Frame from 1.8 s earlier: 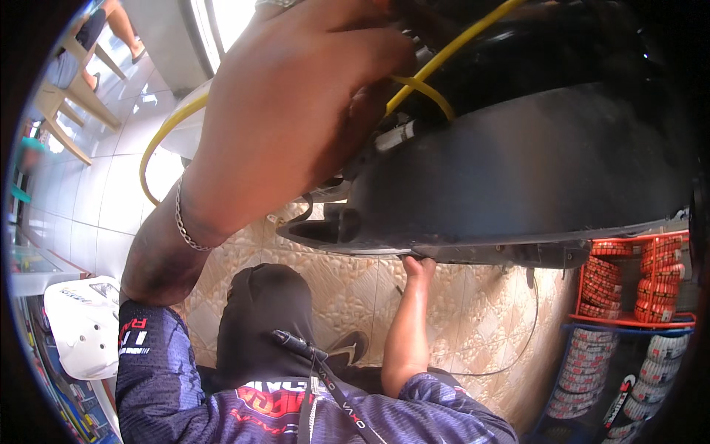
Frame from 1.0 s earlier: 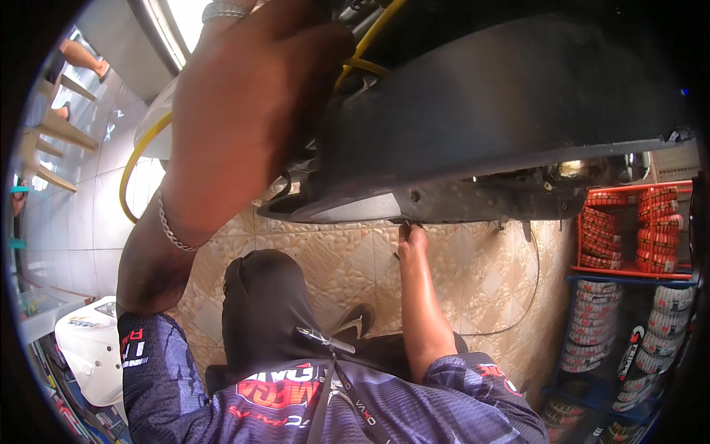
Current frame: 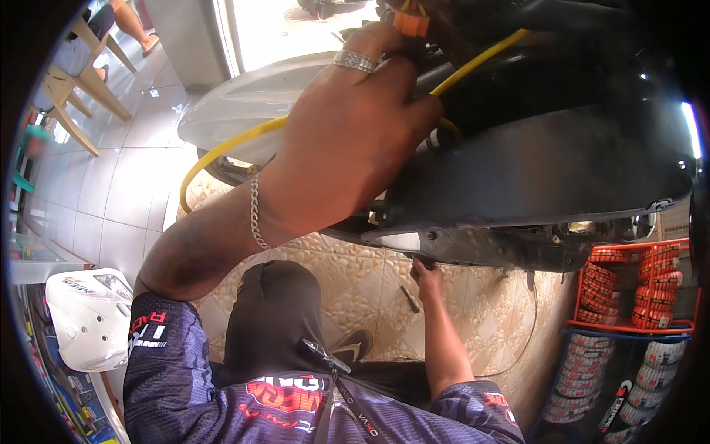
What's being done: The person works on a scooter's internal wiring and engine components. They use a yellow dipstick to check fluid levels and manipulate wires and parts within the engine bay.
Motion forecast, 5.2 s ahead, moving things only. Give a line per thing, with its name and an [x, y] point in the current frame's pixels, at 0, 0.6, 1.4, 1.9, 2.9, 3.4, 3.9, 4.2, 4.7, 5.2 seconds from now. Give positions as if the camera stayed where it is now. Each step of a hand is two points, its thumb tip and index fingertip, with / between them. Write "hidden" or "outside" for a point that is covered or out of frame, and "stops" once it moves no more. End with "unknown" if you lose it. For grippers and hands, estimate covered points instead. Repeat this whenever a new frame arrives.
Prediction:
yellow cable with metal ends: [266, 127] [262, 115] [276, 117] [304, 127] [302, 155] [429, 125] [383, 155] [385, 155] [395, 142] [408, 109]
left hand: [396, 120]/[412, 115] [409, 123]/[417, 114] [408, 117]/[413, 115] [405, 122]/[409, 124] [380, 133]/[383, 129] [380, 135]/[380, 124] [363, 154]/[372, 126] [355, 161]/[360, 136] [375, 146]/[365, 141] [409, 139]/[400, 127]
right hand: [415, 259]/[417, 260] [420, 253]/[420, 256] [416, 246]/[424, 247] [422, 250]/[423, 251] [475, 295]/[477, 304] [483, 319]/[478, 334] [451, 304]/[443, 306] [442, 264]/[436, 271] [425, 273]/[426, 280] [438, 280]/[442, 294]

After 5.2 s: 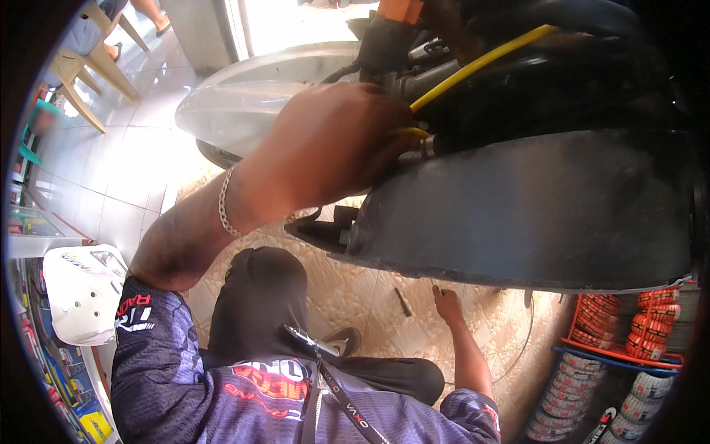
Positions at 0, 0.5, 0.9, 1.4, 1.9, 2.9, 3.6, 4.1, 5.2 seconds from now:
yellow cable with metal ends: [416, 108] [415, 124] [391, 141] [379, 98] [343, 64] [506, 121] [471, 171] [479, 364] [542, 381]
left hand: [404, 143]/[396, 129] [394, 153]/[387, 136] [415, 142]/[402, 107] [407, 133]/[382, 106] [369, 86]/[373, 61] [460, 140]/[472, 127] [454, 165]/[457, 115] [397, 166]/[394, 122] [302, 387]/[253, 294]
right hand: [433, 286]/[436, 300] [446, 308]/[449, 313] [447, 311]/[445, 326] [443, 311]/[440, 325] [457, 323]/[456, 335] [508, 375]/[505, 383] [496, 400]/[498, 386] [482, 406]/[476, 397] [547, 392]/[540, 382]

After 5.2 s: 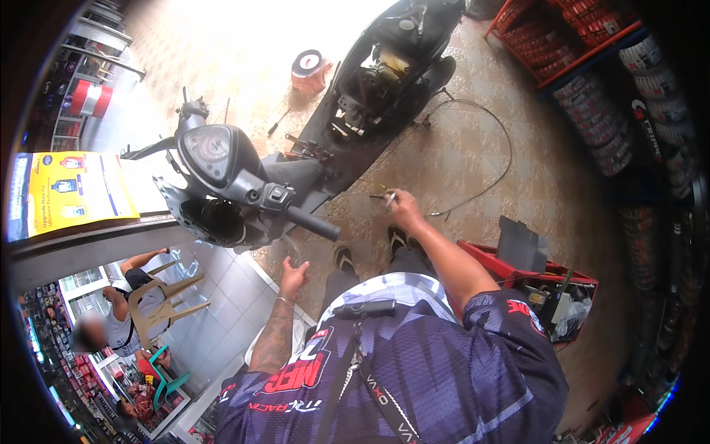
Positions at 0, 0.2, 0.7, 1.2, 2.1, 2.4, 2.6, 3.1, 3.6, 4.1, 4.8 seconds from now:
yellow cable with metal ends: [379, 196] [391, 173] [396, 151] [422, 111] [394, 162] [385, 185] [385, 198] [416, 210] [413, 194] [413, 206] [402, 186]
left hand: [307, 264]/[289, 258] [327, 252]/[308, 244] [338, 239]/[317, 230] [354, 236]/[330, 246] [397, 173]/[387, 174] [392, 189]/[390, 192] [387, 200]/[388, 204] [394, 212]/[396, 216] [386, 206]/[390, 209] [384, 207]/[388, 209] [374, 192]/[379, 195]
right hand: [387, 198]/[389, 193] [406, 173]/[408, 174] [408, 143]/[412, 143] [418, 111]/[418, 113] [398, 138]/[397, 147] [380, 165]/[386, 171] [372, 186]/[380, 191] [378, 201]/[388, 202] [375, 193]/[379, 196] [374, 197]/[378, 200] [339, 138]/[347, 144]

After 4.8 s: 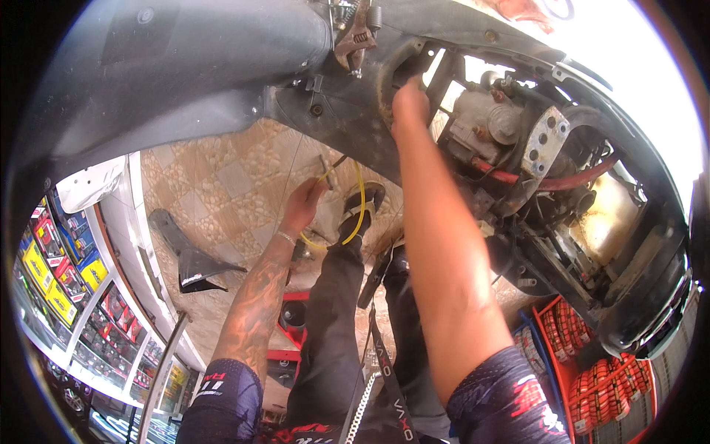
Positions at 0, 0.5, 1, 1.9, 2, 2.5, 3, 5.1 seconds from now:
yellow cable with metal ends: [353, 233] [352, 235] [353, 234] [355, 220] [356, 221] [362, 208] [360, 211] [429, 72]
left hand: [322, 185]/[323, 189] [326, 176]/[329, 179] [332, 171]/[334, 174] [341, 154]/[341, 154] [341, 155]/[342, 154] [343, 153]/[340, 154] [341, 151]/[339, 153] [333, 148]/[337, 158]
right hand: [414, 74]/[406, 89] [393, 87]/[380, 96] [387, 87]/[373, 98] [407, 94]/[410, 92] [405, 93]/[407, 89] [407, 91]/[406, 86] [411, 95]/[414, 86] [480, 9]/outside

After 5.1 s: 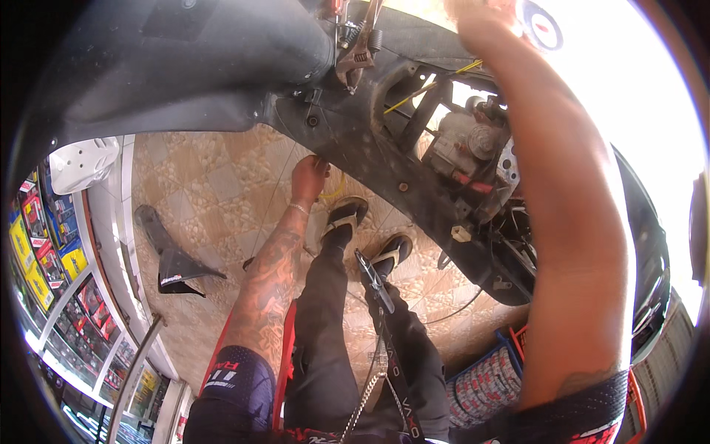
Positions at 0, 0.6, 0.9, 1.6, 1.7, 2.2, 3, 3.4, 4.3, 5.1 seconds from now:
yellow cable with metal ends: [419, 91] [459, 84] [533, 126] hidden hidden [440, 415] [391, 244] [387, 215] [405, 228] [407, 246]
left hand: [323, 157]/[326, 167] [332, 163]/[320, 152] [330, 173]/[305, 155] [343, 212]/[301, 171] [357, 216]/[313, 161] [386, 338]/[393, 305] [247, 246]/[273, 226] [223, 222]/[253, 201] [227, 218]/[250, 202] [292, 229]/[302, 217]

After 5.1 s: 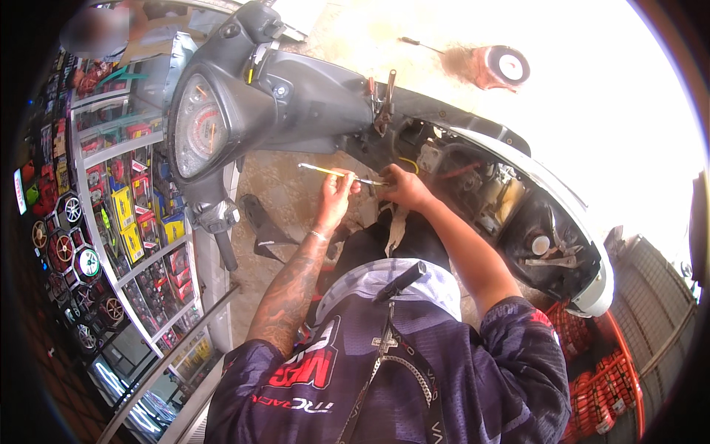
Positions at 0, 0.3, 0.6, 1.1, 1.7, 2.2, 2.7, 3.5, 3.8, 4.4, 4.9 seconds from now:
yellow cable with metal ends: [372, 182] [402, 183] [401, 182] [397, 183] [397, 183] [404, 185] [377, 182] [372, 171] [380, 176] [378, 187] [376, 179]
left hand: [349, 175]/[351, 175] [354, 178]/[348, 166] [353, 171]/[349, 158] [354, 172]/[352, 159] [356, 172]/[355, 161] [358, 177]/[359, 165] [361, 173]/[361, 175] [377, 174]/[372, 176] [383, 182]/[377, 182] [382, 194]/[377, 194] [380, 188]/[374, 185]
right hand: [382, 191]/[383, 174] [325, 186]/[321, 167] [309, 179]/[309, 171] [308, 174]/[314, 168] [317, 172]/[322, 163] [330, 173]/[338, 160] [381, 190]/[386, 187] [376, 195]/[383, 192] [376, 196]/[382, 194] [375, 205]/[384, 200] [375, 199]/[385, 193]

